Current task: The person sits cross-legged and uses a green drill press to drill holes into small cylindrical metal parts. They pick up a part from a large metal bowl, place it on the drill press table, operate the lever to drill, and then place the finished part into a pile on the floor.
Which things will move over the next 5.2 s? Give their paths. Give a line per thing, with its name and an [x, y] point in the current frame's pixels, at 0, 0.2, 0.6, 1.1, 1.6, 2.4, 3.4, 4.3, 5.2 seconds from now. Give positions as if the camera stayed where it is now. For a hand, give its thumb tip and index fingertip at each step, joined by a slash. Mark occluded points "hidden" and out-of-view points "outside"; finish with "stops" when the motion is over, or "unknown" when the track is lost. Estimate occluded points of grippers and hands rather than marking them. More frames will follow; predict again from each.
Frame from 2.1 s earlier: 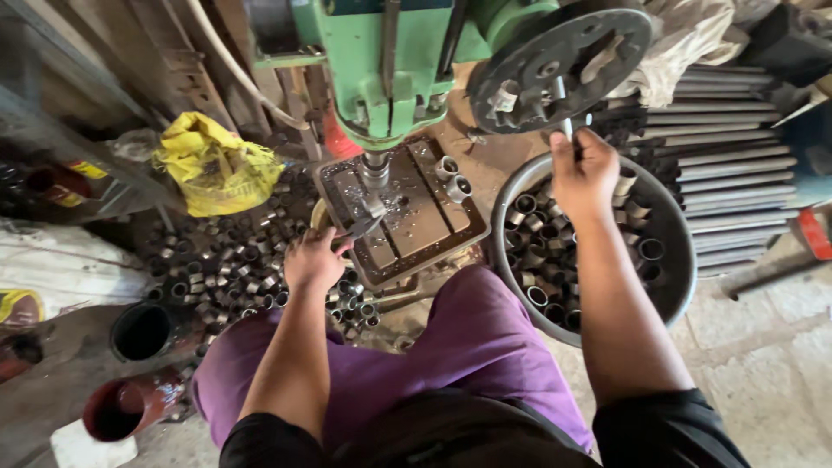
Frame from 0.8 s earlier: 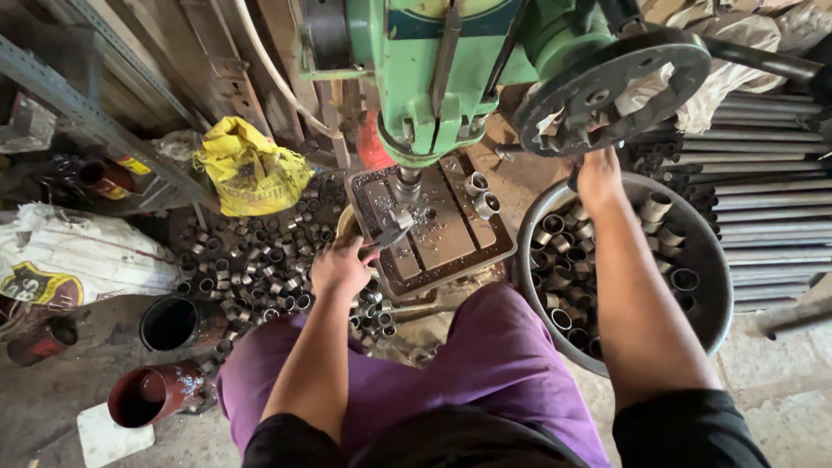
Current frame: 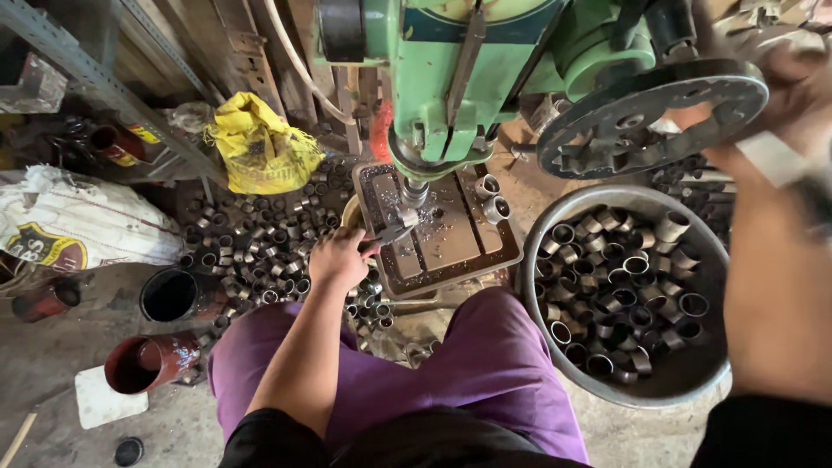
red-handled pliers: [387, 235] [388, 235] [387, 233] [391, 231] [383, 226] [295, 256] [453, 292] [387, 233] [391, 232]
short metal pipe fitting: hidden hidden hidden hidden hidden hidden [490, 281] [407, 217] [411, 215]
left hand: [378, 247]/[360, 238] [378, 246]/[361, 238] [378, 245]/[362, 236] [381, 244]/[363, 237] [371, 242]/[356, 233] [301, 277]/[282, 257] [406, 327]/[423, 312] [378, 243]/[368, 231] [380, 245]/[372, 230]
right hand: [649, 104]/[667, 33] [637, 166]/[658, 89] [630, 151]/[631, 145] [604, 173]/[619, 164] [699, 215]/outside [570, 287]/[581, 289] [501, 273]/[482, 266] [673, 247]/[679, 232] [686, 169]/[695, 148]

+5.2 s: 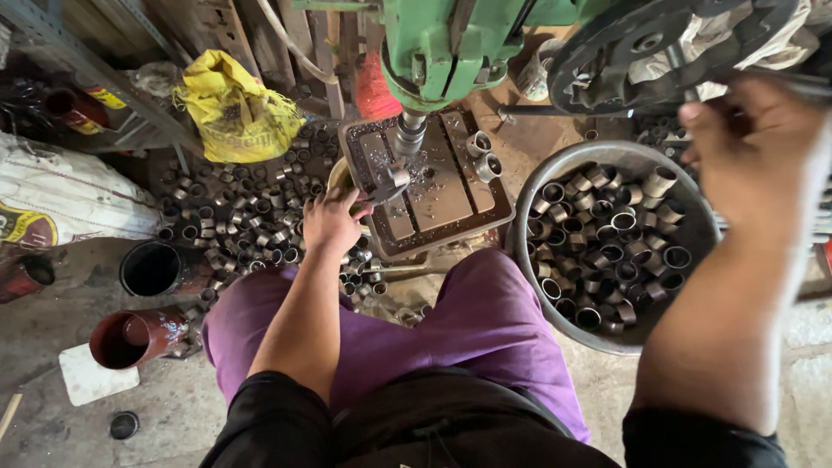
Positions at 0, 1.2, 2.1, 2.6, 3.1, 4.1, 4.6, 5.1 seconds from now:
black feed wheel with levers: [666, 43] [662, 47] [640, 47] [635, 49] [632, 44] [669, 58] [676, 33] [683, 41]
right hand: [684, 111]/[694, 89] [629, 124]/[629, 130] [614, 124]/[621, 119] [611, 123]/[617, 120] [606, 119]/[609, 118] [664, 19]/outside [653, 125]/[653, 100] [647, 130]/[641, 113]

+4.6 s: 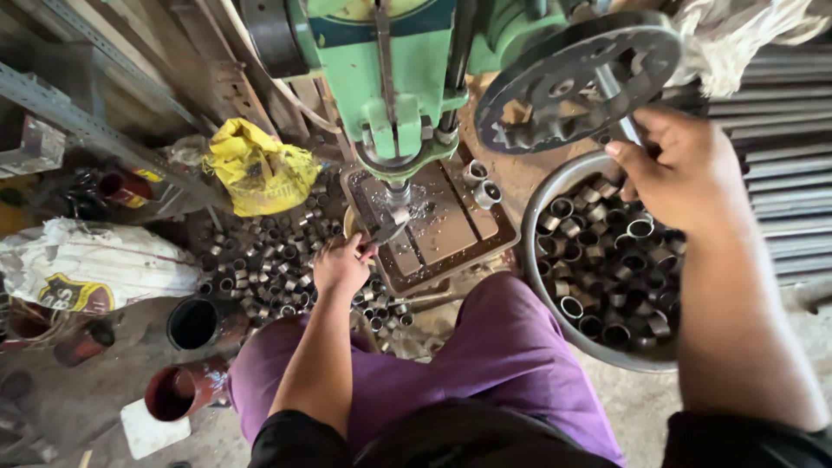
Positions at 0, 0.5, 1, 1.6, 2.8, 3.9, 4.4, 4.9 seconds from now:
red-handled pliers: [385, 233] [386, 233] [386, 236] [375, 224] [302, 274] [453, 283] [449, 286] [388, 242]
black feed wheel with levers: [576, 85] [594, 85] [585, 122] stops
short metal pipe fitting: [400, 214] [402, 214] [404, 216] [387, 201] hidden hidden hidden hidden
short metal pipe fitting: hidden hidden hidden hidden hidden [496, 261] [484, 269] [404, 222]
left hand: [373, 246]/[360, 237] [376, 248]/[361, 235] [373, 250]/[361, 239] [359, 263]/[349, 243] [309, 290]/[298, 275] [426, 309]/[439, 296] [414, 309]/[430, 299] [380, 258]/[365, 245]
right hand: [611, 149]/[608, 126] [612, 152]/[604, 137] [716, 190]/[813, 147] [723, 239]/[786, 214] [599, 279]/[594, 276] [495, 258]/[486, 247] [475, 263]/[474, 240] [660, 231]/[689, 193]

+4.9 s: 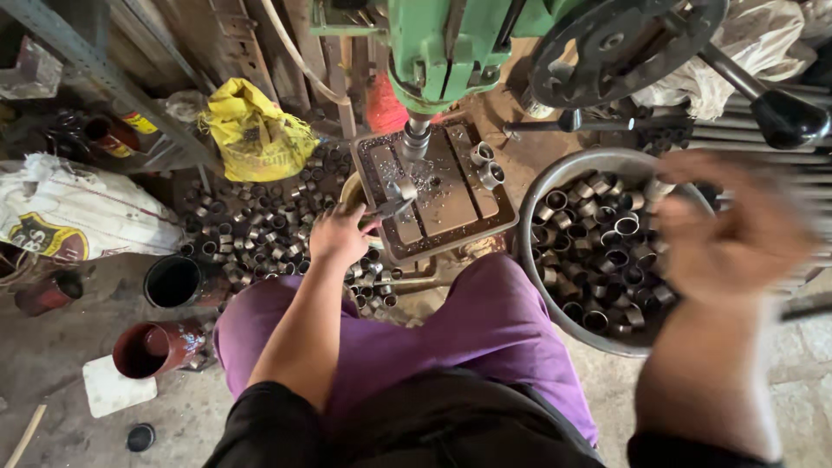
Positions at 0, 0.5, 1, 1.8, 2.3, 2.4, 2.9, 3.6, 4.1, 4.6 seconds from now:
red-handled pliers: [386, 208] [399, 223] [355, 183] [339, 141] [341, 145] [343, 145] [334, 144] [335, 142] [329, 143] [303, 131]
black feed wheel with levers: [624, 42] [627, 47] [604, 52] stops
short metal pipe fitting: [404, 190] [424, 213] [373, 157] [346, 113] [348, 112] [348, 114] [340, 111] [342, 111] [332, 109] [302, 99]
red bristle brush: [383, 104] [383, 104] [383, 104] [400, 101] [439, 213] [429, 207] [413, 116] [430, 174] [457, 156] [369, 197]
left hand: [376, 223]/[363, 209] [385, 229]/[378, 217] [346, 199]/[336, 195] [330, 168]/[320, 161] [329, 177]/[321, 162] [329, 180]/[322, 163] [328, 184]/[315, 162] [326, 182]/[317, 161] [325, 178]/[314, 160] [306, 158]/[298, 161]
right hand: [661, 194]/[693, 157] [723, 96]/[747, 65] [527, 184]/[525, 177] [435, 110]/[446, 86] [481, 204]/[474, 185] [467, 204]/[463, 191] [463, 136]/[464, 127] [472, 172]/[468, 164] [486, 182]/[488, 168] [368, 182]/[366, 180]

